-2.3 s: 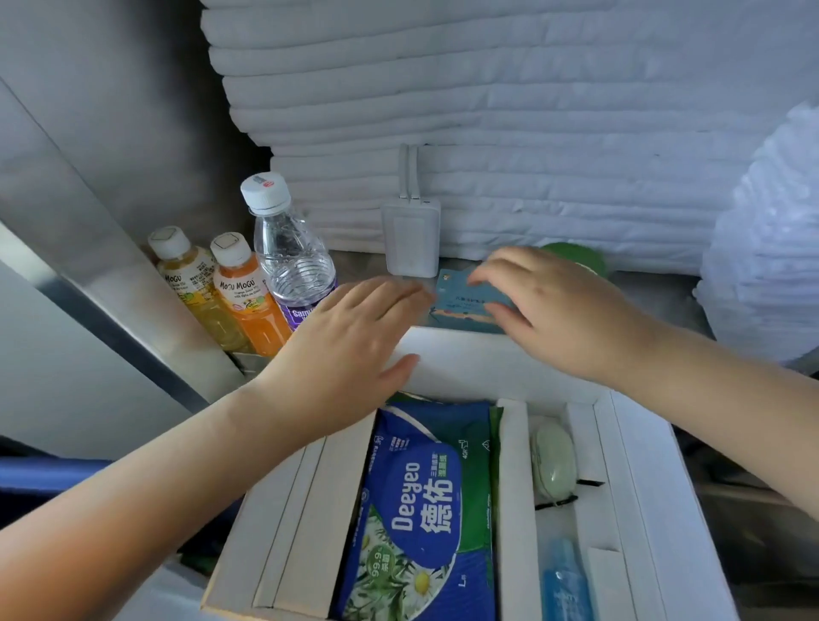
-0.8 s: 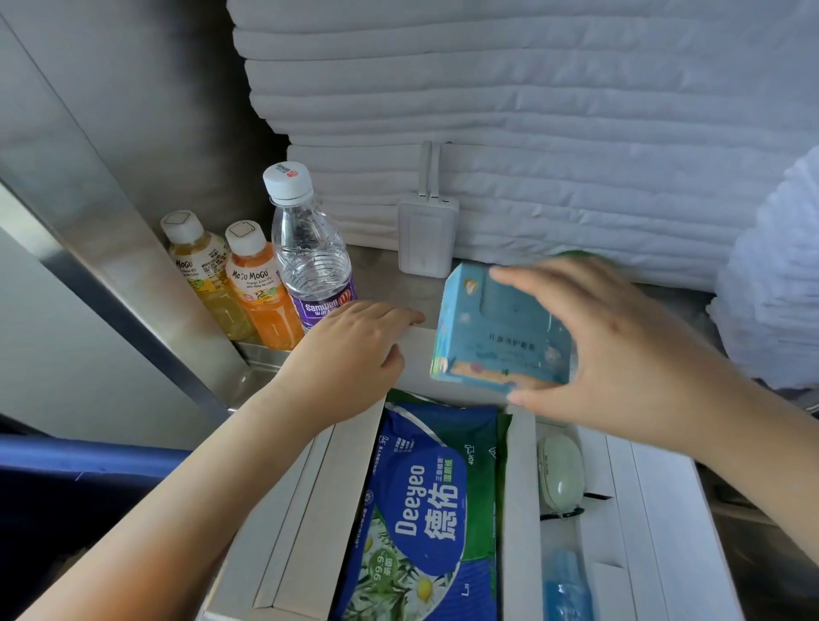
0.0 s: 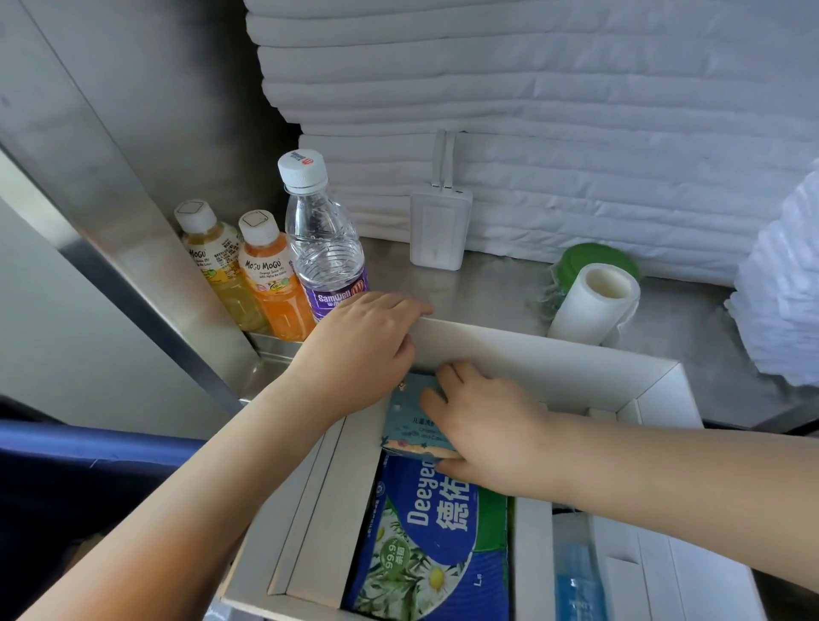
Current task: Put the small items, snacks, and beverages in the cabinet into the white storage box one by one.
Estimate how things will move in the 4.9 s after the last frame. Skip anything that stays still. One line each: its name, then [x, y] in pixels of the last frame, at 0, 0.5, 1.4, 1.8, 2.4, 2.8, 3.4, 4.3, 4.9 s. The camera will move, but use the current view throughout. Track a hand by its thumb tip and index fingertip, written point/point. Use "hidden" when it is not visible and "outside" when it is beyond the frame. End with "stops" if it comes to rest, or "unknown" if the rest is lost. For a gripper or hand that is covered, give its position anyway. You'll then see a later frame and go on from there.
small teal carton: [426, 417] [434, 417] [452, 436] stops
clear water bottle with purple label: [326, 250] [326, 250] [326, 250] [326, 250] [420, 268] [426, 284] [534, 323] [468, 390] [467, 393]
left hand: [404, 329]/[427, 305] [431, 353]/[433, 301] [430, 322]/[436, 290] [337, 241]/[268, 152] [446, 291]/[429, 210] [436, 316]/[416, 252] [509, 364]/[490, 276] [437, 397]/[454, 342] [434, 403]/[463, 335]
right hand: [429, 453]/[419, 384] [461, 449]/[450, 419] [563, 327]/[551, 324] [536, 315]/[525, 316] [463, 247]/[443, 210] [485, 273]/[472, 257] [648, 321]/[647, 286] [543, 389]/[544, 374] [598, 325]/[583, 314]

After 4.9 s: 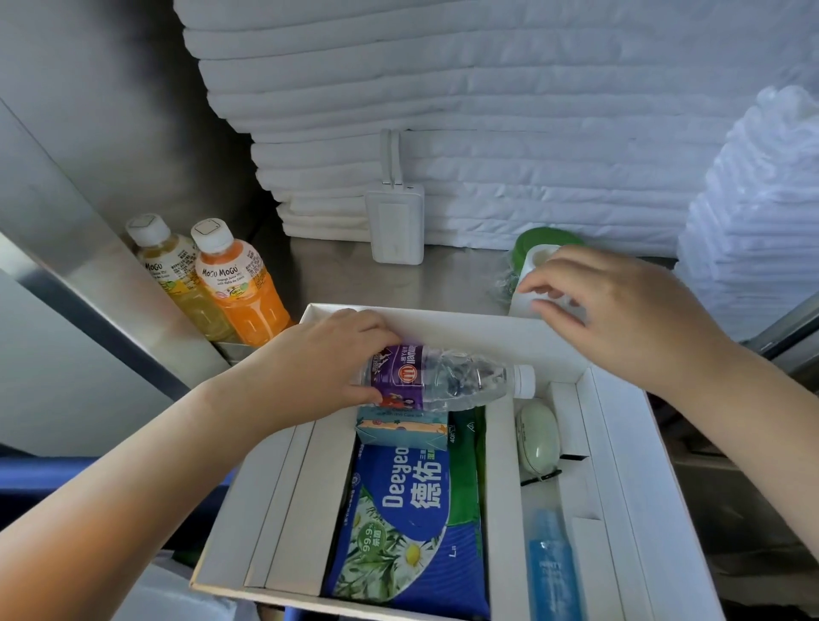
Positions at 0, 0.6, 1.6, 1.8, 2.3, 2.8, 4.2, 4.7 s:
white paper roll: [540, 284] [540, 287] [579, 429] [583, 419] [575, 410] [581, 415] hidden hidden
left hand: [398, 390]/[421, 323] [398, 391]/[422, 325] [423, 389]/[456, 341] [423, 389]/[456, 342] [425, 390]/[459, 341] [424, 381]/[454, 332] [206, 255]/[174, 183] [188, 251]/[158, 175]
right hand: [540, 300]/[526, 291] [573, 290]/[557, 276] [548, 368]/[535, 372] [566, 354]/[564, 362] [555, 460]/[537, 413] [524, 398]/[509, 360] [273, 256]/[225, 241] [245, 249]/[243, 234]

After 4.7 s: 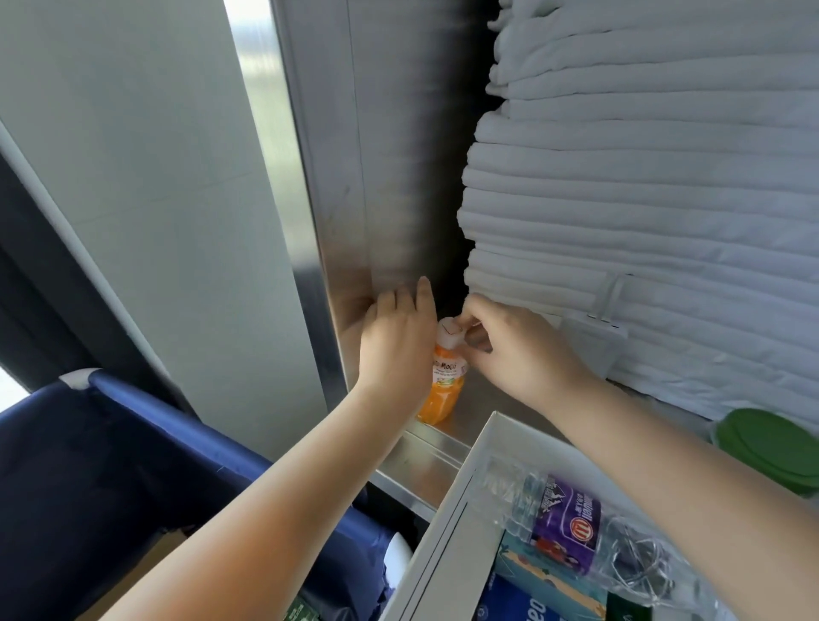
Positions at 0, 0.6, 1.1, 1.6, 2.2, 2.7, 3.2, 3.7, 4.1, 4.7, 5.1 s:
yellow Mogu Mogu bottle: hidden hidden [413, 359] [430, 358] [488, 358] [589, 470] [529, 587] outside outside outside outside
orange Mogu Mogu bottle: [443, 375] [438, 376] [477, 371] [487, 374] [583, 363] [710, 539] outside outside outside outside outside
left hand: [408, 328]/[413, 267] [412, 336]/[427, 269] [407, 313]/[426, 276] [442, 315]/[455, 282] [485, 317]/[507, 284] [598, 415]/[630, 380] [563, 552]/[608, 542] outside outside outside outside/[625, 609]
right hand: [457, 344]/[461, 332] [435, 340]/[428, 311] [487, 334]/[480, 302] [494, 341]/[492, 307] [620, 331]/[610, 296] [760, 492]/[751, 437] outside/[740, 566] outside outside outside outside

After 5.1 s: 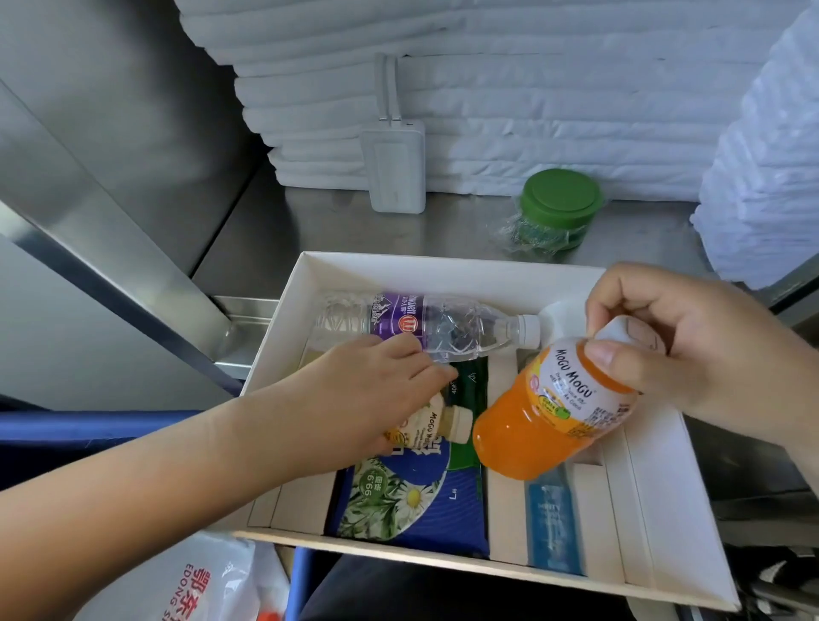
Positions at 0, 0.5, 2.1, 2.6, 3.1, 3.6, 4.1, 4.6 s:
yellow Mogu Mogu bottle: [397, 425] [396, 416] [375, 391] stops
orange Mogu Mogu bottle: [563, 403] [513, 439] [401, 504] [356, 490] [357, 467] stops
green-lidded jar: [557, 211] [557, 211] [557, 211] [557, 211] [557, 211] [557, 211] [557, 211] [538, 223]
left hand: [391, 452]/[455, 367] [406, 459]/[429, 375] unknown
right hand: [591, 356]/[587, 337] [552, 388]/[545, 371] [482, 544]/[470, 486] [458, 476]/[421, 477] [479, 281]/[461, 276] [512, 235]/[530, 175] [521, 228]/[524, 197] [526, 245]/[524, 182]

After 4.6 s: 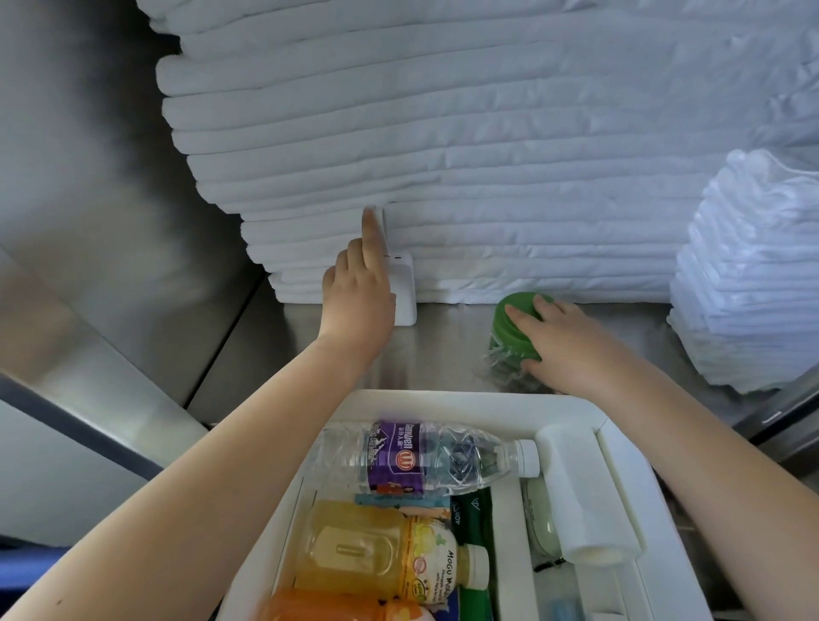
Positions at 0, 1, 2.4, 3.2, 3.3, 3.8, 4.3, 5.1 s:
white power bank with strap: [393, 291] [428, 297] outside outside outside outside outside outside
left hand: [382, 287]/[359, 210] [430, 301]/[406, 288] [578, 597]/[555, 520] [546, 575]/[500, 533] [535, 572]/[490, 532] [529, 569]/[521, 523] [534, 561]/[517, 524] [539, 574]/[521, 526]
right hand: [516, 357]/[507, 297] [513, 357]/[508, 301] [557, 584]/[553, 552] [540, 568]/[538, 543] [547, 575]/[536, 551] [527, 520]/[519, 458] [519, 493]/[504, 473] [520, 502]/[521, 506]

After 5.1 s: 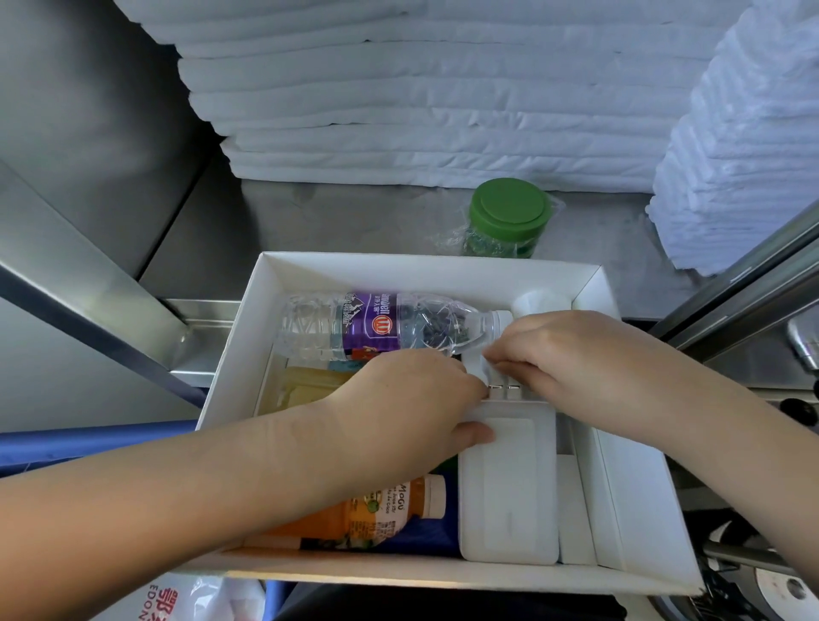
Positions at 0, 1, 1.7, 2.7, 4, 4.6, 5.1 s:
clear water bottle with purple label: [395, 324] [395, 324] [395, 324] [395, 328] [423, 327] stops
white paper roll: [543, 314] [565, 350] [573, 357] [560, 343] [557, 361] stops
green-lidded jar: [507, 219] [507, 219] [507, 219] [507, 219] [507, 219] [503, 220] [525, 172]
left hand: [506, 415]/[491, 382] [501, 420]/[484, 396] [505, 437]/[478, 383] [459, 344]/[477, 292] [544, 369]/[540, 278] [475, 313]/[479, 235] [475, 321]/[484, 235]
right hand: [493, 356]/[491, 365] [592, 336]/[514, 314] [619, 351]/[559, 335] [612, 356]/[554, 328] [545, 314]/[537, 307] [471, 239]/[481, 173] [510, 213]/[514, 114]

